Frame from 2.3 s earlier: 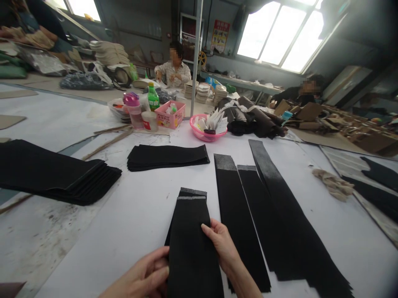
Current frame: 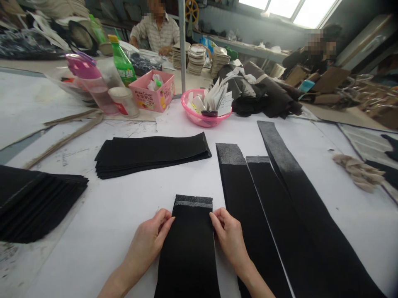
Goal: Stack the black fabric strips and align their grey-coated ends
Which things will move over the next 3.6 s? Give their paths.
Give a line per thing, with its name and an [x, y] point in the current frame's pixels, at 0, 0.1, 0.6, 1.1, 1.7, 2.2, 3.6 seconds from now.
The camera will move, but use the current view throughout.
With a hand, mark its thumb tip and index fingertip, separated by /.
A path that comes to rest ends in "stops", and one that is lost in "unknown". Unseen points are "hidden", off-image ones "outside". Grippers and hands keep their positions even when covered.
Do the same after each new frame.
black fabric strip with narrow grey end: [188, 252] [189, 252] [189, 254] [189, 250] [191, 249] [191, 247] [193, 233]
left hand: [174, 219]/[170, 227] [174, 220]/[169, 229] [175, 219]/[171, 228] [175, 212]/[170, 225] [174, 211]/[170, 225] [176, 212]/[170, 225] [180, 209]/[177, 213]

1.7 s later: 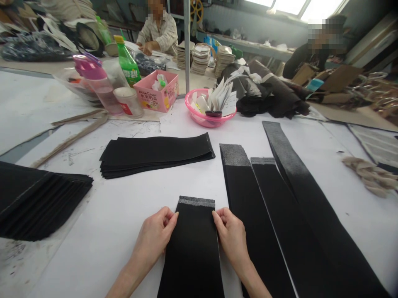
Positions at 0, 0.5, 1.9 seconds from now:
black fabric strip with narrow grey end: [193, 252] [193, 250] [196, 236]
left hand: [177, 213]/[173, 227] [179, 214]/[173, 227] [183, 211]/[180, 216]

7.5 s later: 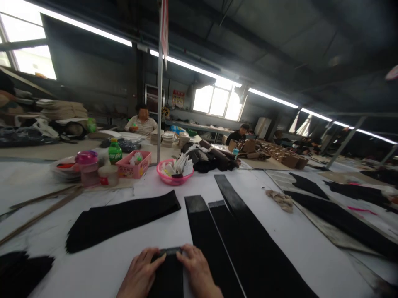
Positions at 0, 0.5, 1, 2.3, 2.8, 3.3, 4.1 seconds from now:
black fabric strip with narrow grey end: [169, 277] [168, 279] [168, 274] outside outside [161, 275] outside
left hand: [150, 270]/[168, 256] [148, 271]/[164, 258] [153, 267]/[159, 258] [149, 269]/[151, 266] [152, 256]/[149, 262] [151, 256]/[157, 249] [151, 258]/[153, 253]
right hand: [183, 260]/[175, 255] [183, 261]/[175, 254] [183, 259]/[174, 254] [200, 219]/[199, 215] [162, 249]/[164, 248] [161, 252]/[164, 249] [160, 251]/[158, 254]

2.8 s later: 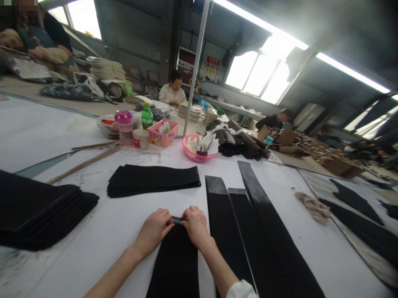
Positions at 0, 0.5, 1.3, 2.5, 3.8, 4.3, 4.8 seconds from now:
black fabric strip with narrow grey end: [176, 263] [176, 242] [169, 288] [169, 291] hidden hidden [188, 241]
left hand: [169, 225]/[167, 229] [168, 223]/[174, 219] [169, 226]/[171, 221] [168, 228]/[176, 221] unknown

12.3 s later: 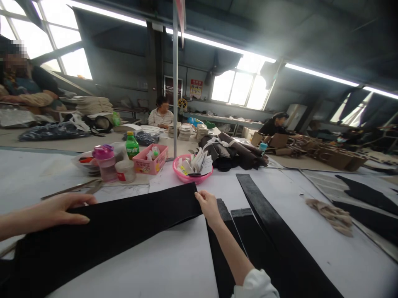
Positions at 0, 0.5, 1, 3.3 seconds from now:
black fabric strip with narrow grey end: [112, 228] [143, 216] [134, 224] [134, 224]
black fabric strip with wide grey end: [227, 248] [227, 248] [227, 248] [236, 269]
right hand: [197, 192]/[196, 201] [197, 201]/[199, 200] outside/[259, 283] [232, 236]/[231, 228]

